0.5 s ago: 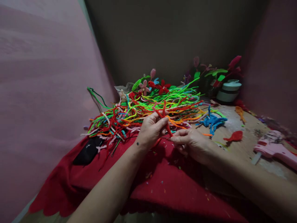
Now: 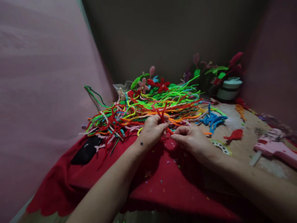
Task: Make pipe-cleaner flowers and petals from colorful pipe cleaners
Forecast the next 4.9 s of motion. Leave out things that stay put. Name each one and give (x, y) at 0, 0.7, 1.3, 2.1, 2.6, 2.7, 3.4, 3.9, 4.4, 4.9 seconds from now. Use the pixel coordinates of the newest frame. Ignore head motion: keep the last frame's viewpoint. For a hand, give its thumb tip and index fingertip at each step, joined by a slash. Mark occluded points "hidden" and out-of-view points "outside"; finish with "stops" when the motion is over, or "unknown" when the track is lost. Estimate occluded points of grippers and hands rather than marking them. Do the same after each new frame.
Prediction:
red twisted pipe cleaner: (164, 121) (170, 120) (166, 122) (171, 122) (173, 121) (173, 121) (176, 125) (173, 129) (174, 128) (171, 124)
left hand: (170, 126)/(170, 120) (175, 121)/(172, 123) (172, 122)/(166, 125) (179, 126)/(176, 129) (177, 123)/(174, 127) (177, 125)/(175, 126) (173, 130)/(172, 133) (174, 131)/(171, 134) (175, 130)/(175, 131) (174, 124)/(169, 127)
right hand: (170, 135)/(176, 140) (173, 130)/(179, 136) (171, 133)/(173, 138) (175, 130)/(174, 135) (177, 128)/(178, 130) (177, 129)/(178, 130) (176, 134)/(179, 139) (180, 133)/(178, 139) (176, 132)/(177, 138) (175, 129)/(176, 135)

